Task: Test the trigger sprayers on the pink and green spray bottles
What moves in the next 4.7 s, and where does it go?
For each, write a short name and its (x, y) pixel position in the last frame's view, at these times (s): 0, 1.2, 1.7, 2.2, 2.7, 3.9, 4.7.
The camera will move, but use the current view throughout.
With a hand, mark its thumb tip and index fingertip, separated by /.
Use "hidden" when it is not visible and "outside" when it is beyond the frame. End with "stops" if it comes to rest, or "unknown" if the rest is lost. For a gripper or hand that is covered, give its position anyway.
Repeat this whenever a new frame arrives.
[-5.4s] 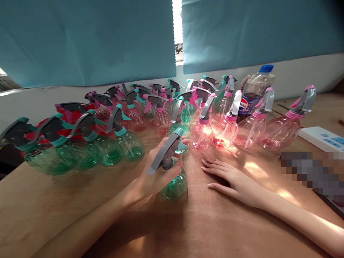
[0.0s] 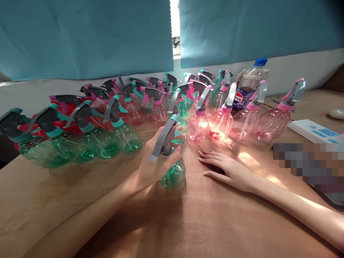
green spray bottle with grey and teal trigger: (170, 158) (151, 157) (149, 133) (148, 129) (148, 125) stops
green spray bottle with grey and teal trigger: (178, 120) (178, 120) (178, 120) (178, 120) (178, 120) (178, 142) (181, 164)
left hand: (181, 146)/(180, 127) (148, 173)/(135, 141) (125, 172)/(124, 158) (135, 169)/(138, 157) (144, 167)/(147, 156) (175, 150)/(165, 129) (191, 153)/(197, 142)
right hand: (206, 174)/(197, 161) (152, 171)/(154, 146) (145, 143)/(154, 125) (143, 138)/(154, 123) (175, 134)/(179, 126) (170, 149)/(179, 137) (195, 181)/(189, 155)

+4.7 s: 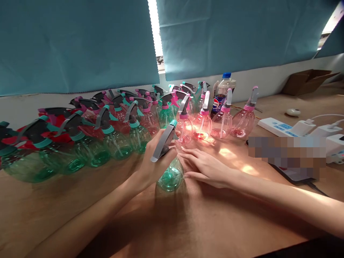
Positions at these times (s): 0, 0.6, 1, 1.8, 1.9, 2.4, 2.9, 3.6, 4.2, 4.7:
green spray bottle with grey and teal trigger: (168, 162) (163, 147) (162, 146) stops
left hand: (174, 150)/(179, 140) (168, 142)/(173, 138) unknown
right hand: (182, 177)/(177, 156) (188, 182)/(180, 158) (189, 180)/(181, 158) (192, 173)/(183, 157) (192, 172)/(184, 157) (192, 171)/(184, 157) (192, 170)/(184, 157) (192, 168)/(184, 157) stops

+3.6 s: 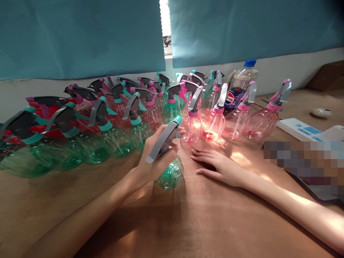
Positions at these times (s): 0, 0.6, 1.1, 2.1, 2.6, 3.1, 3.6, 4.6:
left hand: (178, 150)/(185, 134) (177, 149)/(179, 144) (177, 151)/(180, 141) (178, 150)/(186, 135) (179, 151)/(189, 132) (177, 149)/(187, 134) (177, 148)/(177, 144) (176, 149)/(186, 139)

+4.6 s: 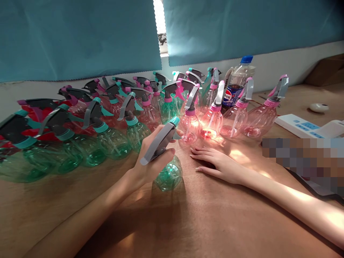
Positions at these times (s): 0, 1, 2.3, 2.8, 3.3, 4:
left hand: (173, 150)/(183, 138) (175, 149)/(178, 138) (173, 149)/(174, 145) (171, 151)/(175, 149) (173, 150)/(180, 141) unknown

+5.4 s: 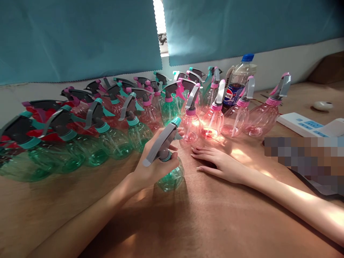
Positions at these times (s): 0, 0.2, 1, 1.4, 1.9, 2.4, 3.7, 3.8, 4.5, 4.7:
green spray bottle with grey and teal trigger: (168, 162) (168, 162) (168, 161) (168, 161) (169, 161) (171, 160) (164, 140) (164, 135) (163, 125) (162, 126)
left hand: (176, 154)/(183, 133) (176, 154)/(182, 132) (173, 151)/(177, 144) (173, 151)/(177, 141) (177, 150)/(181, 134) (179, 150)/(179, 127) (149, 179)/(142, 154) (144, 180)/(141, 159) (151, 171)/(152, 158) (155, 169)/(156, 157)
right hand: (199, 170)/(189, 157) (199, 170)/(189, 158) (199, 170)/(190, 157) (199, 170)/(191, 157) (199, 169)/(191, 157) (199, 170)/(190, 157) (161, 154)/(166, 133) (159, 145)/(166, 128) (161, 137)/(165, 116) (164, 138)/(168, 116)

